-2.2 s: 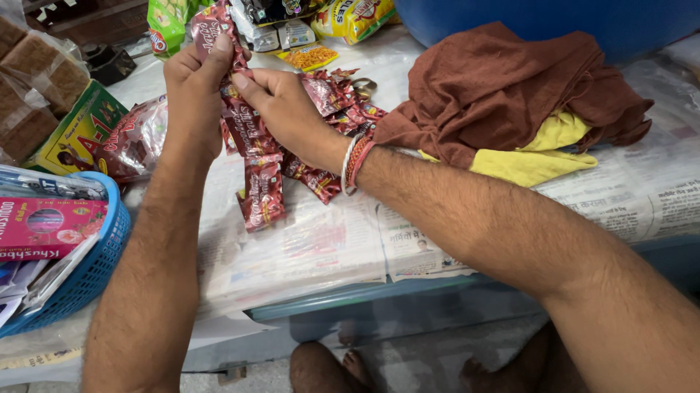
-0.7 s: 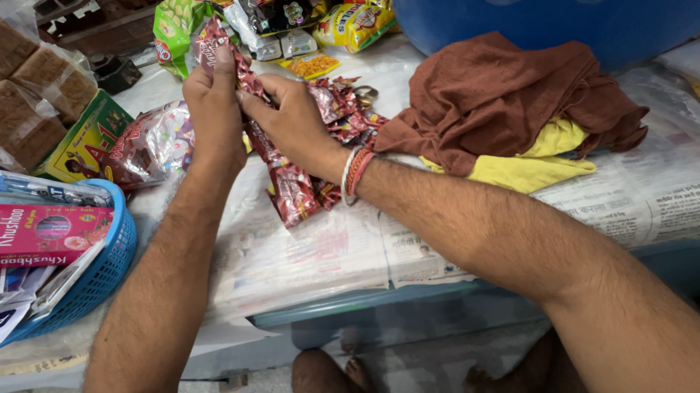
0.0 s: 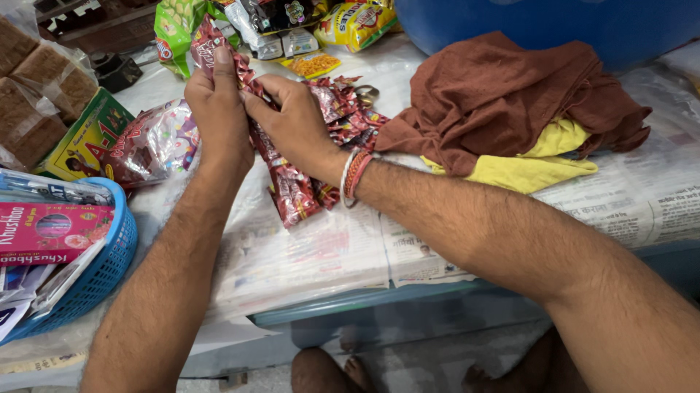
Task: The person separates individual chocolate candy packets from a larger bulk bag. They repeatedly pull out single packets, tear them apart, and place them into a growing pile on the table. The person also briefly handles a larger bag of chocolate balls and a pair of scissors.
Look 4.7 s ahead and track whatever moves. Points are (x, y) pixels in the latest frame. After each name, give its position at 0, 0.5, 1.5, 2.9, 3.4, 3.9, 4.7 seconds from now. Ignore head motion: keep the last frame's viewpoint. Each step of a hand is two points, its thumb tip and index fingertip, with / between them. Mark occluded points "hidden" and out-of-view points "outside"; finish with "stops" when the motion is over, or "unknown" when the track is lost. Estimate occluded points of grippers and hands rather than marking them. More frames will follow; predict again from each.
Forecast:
strip of maroon candy packets: (262, 140) (263, 142) (265, 149) (271, 175) (282, 138) (255, 111) (235, 105)
left hand: (219, 49)/(239, 69) (216, 50)/(240, 68) (215, 48)/(234, 74) (228, 60)/(244, 71) (223, 41)/(246, 83) (220, 45)/(229, 75) (222, 44)/(242, 63)
right hand: (243, 96)/(251, 101) (242, 94)/(253, 100) (241, 92)/(255, 107) (224, 114)/(240, 107) (256, 57)/(261, 71) (250, 59)/(252, 74) (238, 89)/(251, 114)

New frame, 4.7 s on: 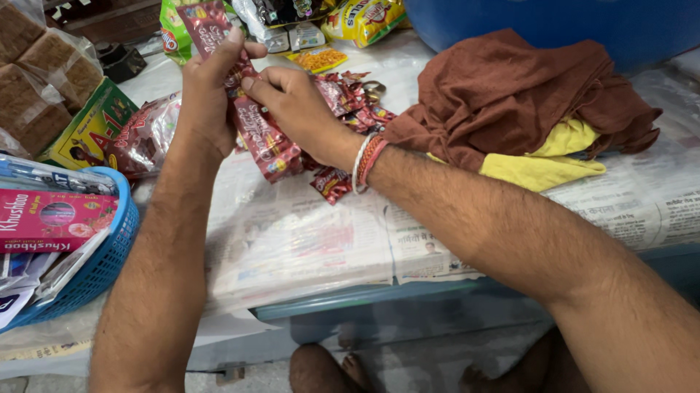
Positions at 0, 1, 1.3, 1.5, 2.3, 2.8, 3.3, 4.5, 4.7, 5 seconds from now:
strip of maroon candy packets: (243, 98) (249, 99) (249, 99) (249, 101) (257, 116) (260, 128) (256, 152) (244, 84) (244, 86) (243, 93)
left hand: (231, 36)/(251, 56) (234, 38)/(247, 52) (238, 39)/(250, 54) (234, 40)/(247, 53) (222, 37)/(239, 53) (211, 37)/(228, 52) (232, 47)/(251, 66) (207, 26)/(215, 68) (216, 31)/(224, 67) (237, 36)/(253, 55)
right hand: (246, 82)/(258, 108) (248, 81)/(251, 103) (246, 82)/(248, 103) (246, 81)/(242, 96) (241, 84)/(243, 99) (237, 93)/(235, 108) (224, 121)/(251, 124) (239, 90)/(252, 113) (243, 82)/(245, 103) (246, 77)/(247, 106)

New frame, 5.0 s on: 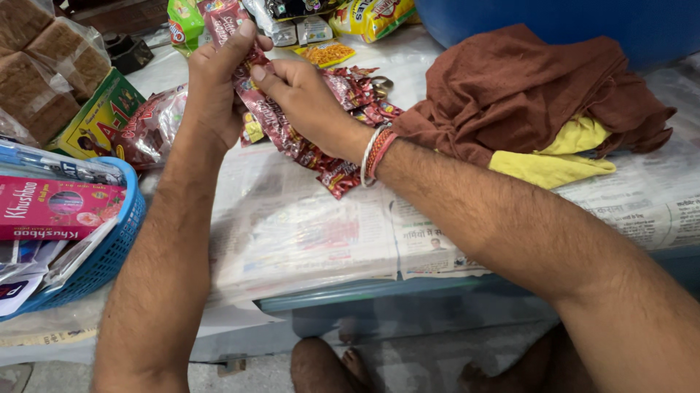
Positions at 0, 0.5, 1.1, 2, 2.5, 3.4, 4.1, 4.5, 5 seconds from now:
strip of maroon candy packets: (249, 85) (260, 91) (263, 92) (267, 96) (270, 81) (271, 82) (268, 86) (262, 85) (258, 88)
left hand: (245, 26)/(260, 46) (246, 28)/(259, 40) (244, 28)/(258, 43) (239, 30)/(255, 47) (235, 29)/(253, 43) (234, 33)/(247, 50) (225, 31)/(232, 51) (211, 30)/(219, 48) (210, 33)/(216, 46)
right hand: (253, 69)/(253, 98) (263, 58)/(255, 79) (262, 65)/(259, 81) (257, 72)/(254, 69) (258, 81)/(253, 71) (254, 83)/(258, 87) (252, 90)/(260, 90) (246, 94)/(252, 91) (241, 88)/(246, 85)

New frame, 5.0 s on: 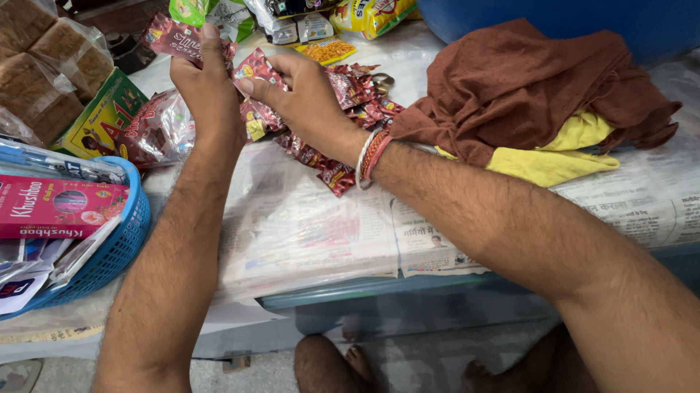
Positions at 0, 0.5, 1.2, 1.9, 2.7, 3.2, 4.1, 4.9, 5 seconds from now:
strip of maroon candy packets: (257, 83) (255, 80) (257, 71) (270, 45) hidden hidden hidden hidden hidden
maroon and clear chocolate balls bag: (160, 129) (160, 129) (160, 129) (160, 129) (160, 129) (160, 129) (160, 129) (190, 93) (188, 96)
pile of maroon candy packets: (352, 103) (352, 103) (352, 103) (352, 103) (352, 103) (306, 125) (205, 33) outside outside
left hand: (208, 28)/(214, 42) (198, 27)/(208, 40) (201, 28)/(209, 50) (251, 47)/(235, 35) (259, 53)/(250, 50) (292, 74)/(286, 51) (297, 108)/(277, 73) (221, 125)/(185, 81) (201, 121)/(165, 73)
right hand: (240, 84)/(244, 81) (243, 82)/(240, 65) (246, 70)/(250, 62) (284, 61)/(266, 34) (302, 36)/(308, 17) (300, 58)/(292, 39) (287, 91)/(286, 63) (252, 89)/(241, 39) (246, 83)/(237, 34)

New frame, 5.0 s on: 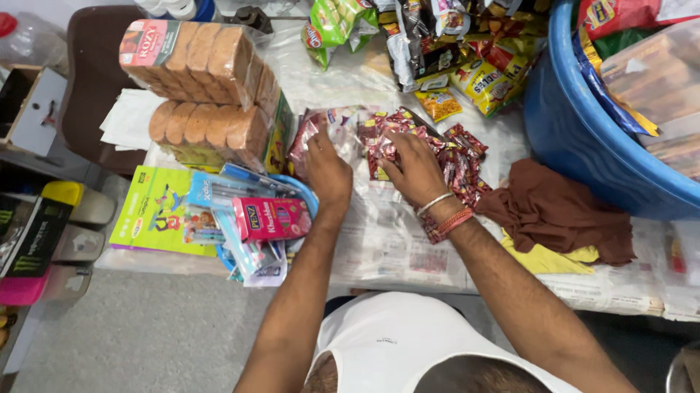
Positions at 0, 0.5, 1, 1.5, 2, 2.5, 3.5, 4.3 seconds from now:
maroon and clear chocolate balls bag: (326, 135) (343, 134) (362, 149) (382, 132) (388, 141) (390, 151) (387, 141) (367, 176)
pile of maroon candy packets: (421, 156) (408, 201) stops
left hand: (331, 158)/(321, 122) (300, 143)/(282, 110) (334, 154)/(335, 129) (318, 161)/(309, 146) (344, 121)/(336, 117) (345, 134)/(338, 122) (324, 139)/(331, 143) (315, 142)/(323, 158)
right hand: (381, 163)/(387, 131) (368, 153)/(377, 111) (402, 110)/(397, 133) (410, 125)/(410, 101) (411, 135)/(408, 107) (422, 109)/(421, 104) (440, 120)/(438, 121) (395, 106)/(388, 114)

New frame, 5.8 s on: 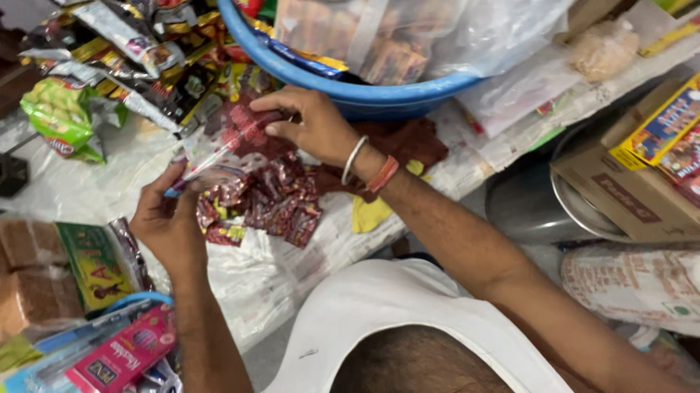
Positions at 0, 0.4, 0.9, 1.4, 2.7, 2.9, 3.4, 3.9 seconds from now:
maroon and clear chocolate balls bag: (227, 142) (349, 115) (557, 108) (561, 110) (481, 151) stops
brown cloth: (394, 151) (394, 151) (394, 151) (394, 151) (333, 209) (340, 196) (388, 226) (388, 226)
slim dark brown wrapped bar: (131, 251) (131, 251) (131, 251) (131, 251) (131, 251) (131, 251) (131, 251) (152, 207)
left hand: (195, 182)/(177, 163) (289, 129)/(278, 126) (502, 155)/(486, 117) (542, 162)/(553, 128) (415, 220)/(418, 187) (352, 218)/(346, 185) (224, 218)/(195, 198) (166, 230)/(164, 226)
right hand: (266, 131)/(253, 106) (399, 60)/(405, 56) (610, 54)/(618, 55) (570, 58)/(581, 51) (469, 136)/(476, 129) (358, 174)/(363, 166) (231, 230)/(218, 200) (253, 211)/(250, 190)

